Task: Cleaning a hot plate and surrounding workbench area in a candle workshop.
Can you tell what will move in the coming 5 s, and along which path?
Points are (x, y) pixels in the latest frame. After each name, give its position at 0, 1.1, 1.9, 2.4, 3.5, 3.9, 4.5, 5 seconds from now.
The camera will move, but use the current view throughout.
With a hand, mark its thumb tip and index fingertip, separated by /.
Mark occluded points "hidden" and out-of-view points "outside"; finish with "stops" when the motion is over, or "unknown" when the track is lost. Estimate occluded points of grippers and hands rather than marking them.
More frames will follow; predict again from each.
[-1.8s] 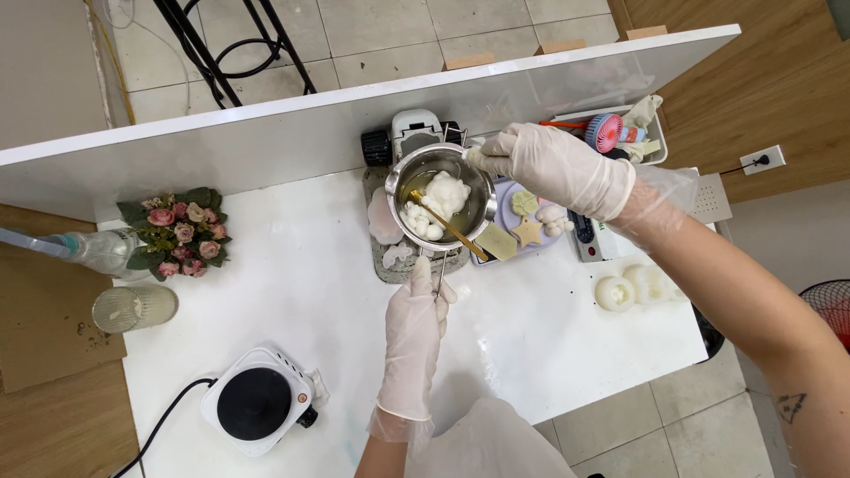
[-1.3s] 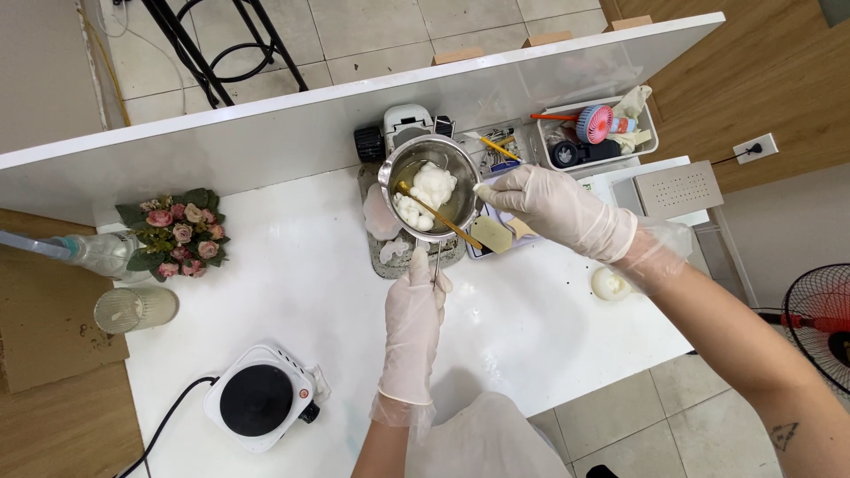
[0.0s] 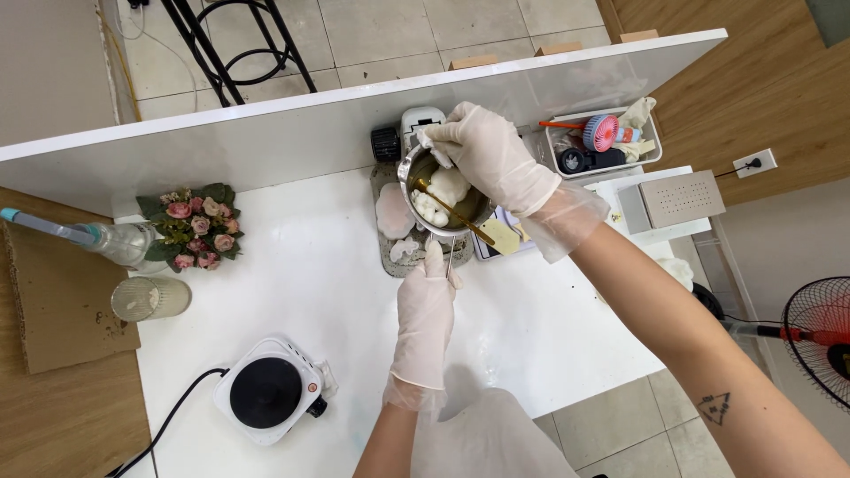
small crumpled white tissue: (426, 138) (401, 167) (410, 163) (420, 221) (409, 148) (397, 161) (470, 146) (484, 198)
left hand: (433, 244)/(454, 288) (437, 244)/(458, 283) (438, 253)/(437, 272) (436, 251)/(435, 273) (433, 246)/(430, 268) (432, 244)/(428, 262) (426, 246)/(425, 265) (424, 245)/(424, 272)
right hand: (434, 143)/(434, 134) (406, 178)/(406, 170) (413, 177)/(416, 168) (438, 231)/(414, 218) (423, 169)/(417, 154) (419, 176)/(405, 159) (474, 161)/(472, 151) (491, 211)/(484, 200)

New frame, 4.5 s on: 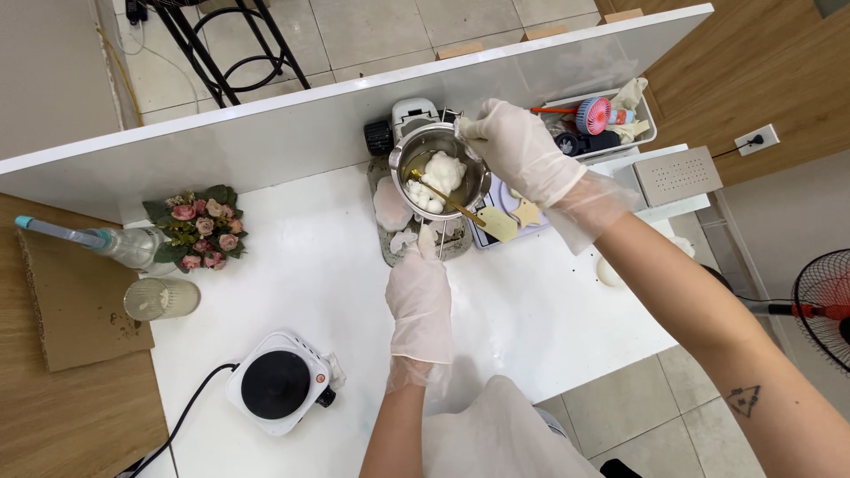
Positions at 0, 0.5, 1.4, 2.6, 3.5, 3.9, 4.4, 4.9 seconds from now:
small crumpled white tissue: (462, 129) (480, 181) (473, 195) (435, 218) (525, 215) (422, 381) (387, 443) (293, 368)
steel melting pot with wax: (440, 171) (437, 172) (434, 170) (424, 164) (420, 165) (407, 195) stops
gold stirring spoon: (449, 199) (449, 199) (449, 199) (419, 198) (409, 213) (409, 213) (409, 213) hidden
left hand: (424, 232)/(426, 252) (422, 231)/(425, 259) (420, 233)/(423, 260) (403, 226)/(431, 266) (400, 235)/(401, 249) (415, 405)/(406, 375) (397, 455)/(397, 448) outside/(322, 472)
right hand: (467, 143)/(465, 134) (488, 194)/(480, 183) (485, 206)/(471, 194) (438, 235)/(422, 203) (548, 236)/(518, 218) (432, 377)/(414, 356) (398, 447)/(389, 433) (297, 376)/(291, 361)

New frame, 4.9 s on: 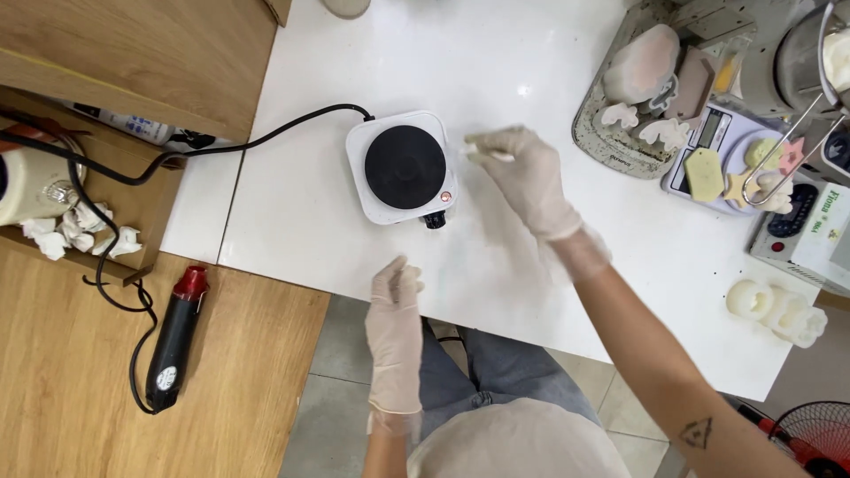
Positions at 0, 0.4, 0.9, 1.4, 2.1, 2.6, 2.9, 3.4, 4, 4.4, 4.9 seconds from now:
small crumpled white tissue: (471, 149) (437, 115) (463, 155) (467, 162) (447, 202) (441, 208) (442, 204) (444, 222) (453, 178) (438, 192) (405, 180)
left hand: (413, 272)/(407, 259) (387, 260)/(394, 255) (407, 265)/(416, 260) (411, 272)/(422, 267) (422, 271)/(435, 266) (419, 274)/(433, 270) (418, 276)/(431, 272) (413, 278)/(428, 275) (413, 280)/(427, 278) stops
right hand: (471, 160)/(473, 141) (440, 125)/(439, 117) (461, 167)/(471, 161) (468, 171)/(475, 156) (449, 211)/(449, 199) (437, 217)/(441, 199) (440, 211)/(446, 204) (447, 216)/(446, 219) (449, 184)/(454, 179) (434, 196)/(447, 191) (412, 188)/(411, 184)

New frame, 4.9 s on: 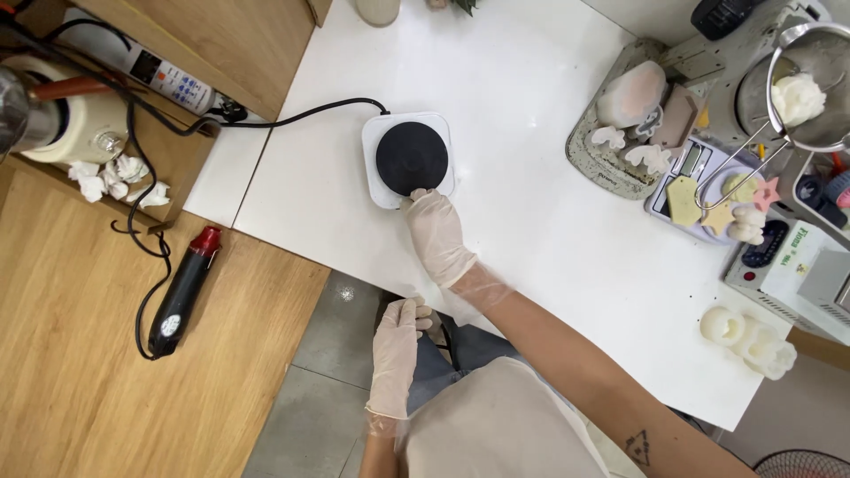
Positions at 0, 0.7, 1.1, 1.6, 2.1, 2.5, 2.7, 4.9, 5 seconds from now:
small crumpled white tissue: (409, 202) (385, 178) (340, 233) (86, 260) (56, 238) hidden hidden hidden hidden
left hand: (413, 305)/(425, 303) (390, 306)/(402, 306) (348, 320)/(361, 321) (265, 388)/(282, 382) (207, 399)/(228, 392) (243, 383)/(251, 381) (271, 377)/(245, 383) unknown
right hand: (416, 210)/(414, 206) (389, 185)/(392, 185) (349, 223)/(332, 228) (81, 281)/(88, 266) (43, 250)/(72, 253) (161, 341)/(166, 326) (397, 312)/(383, 305) (658, 291)/(630, 287) (648, 292)/(621, 288)

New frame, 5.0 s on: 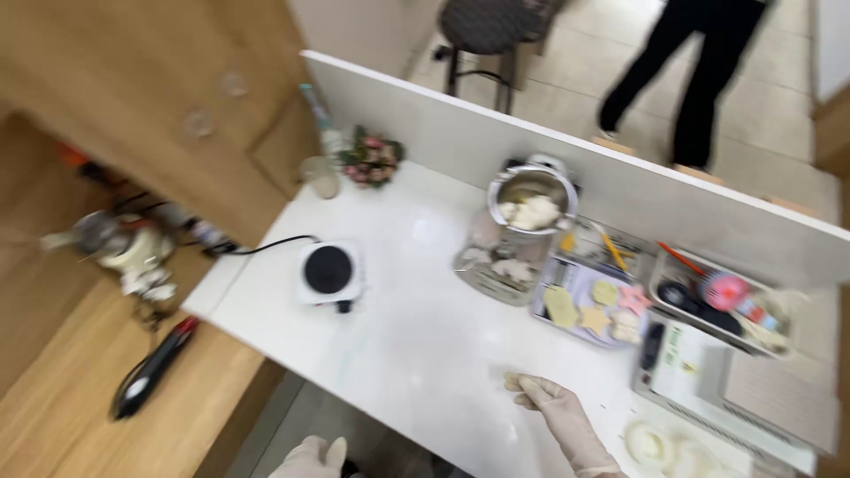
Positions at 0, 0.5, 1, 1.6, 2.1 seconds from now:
left hand: (331, 445)/(311, 449) outside outside outside outside
right hand: (523, 382)/(508, 381) (326, 409)/(325, 414) outside outside (267, 382)/(271, 387)

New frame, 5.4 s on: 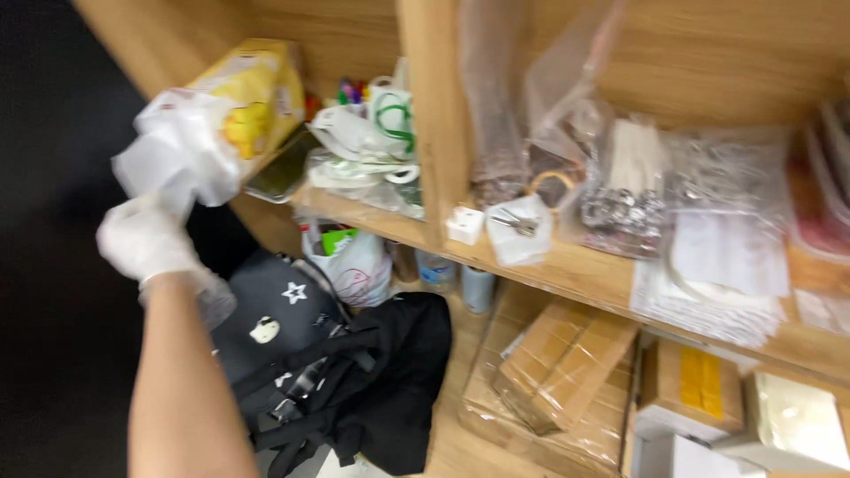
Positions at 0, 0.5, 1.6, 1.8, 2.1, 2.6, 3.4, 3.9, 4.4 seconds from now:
white paper tissue sheet: (154, 173) (455, 406) outside hidden hidden hidden hidden outside outside
left hand: (151, 200)/(156, 208) (540, 457)/(536, 437) outside unknown

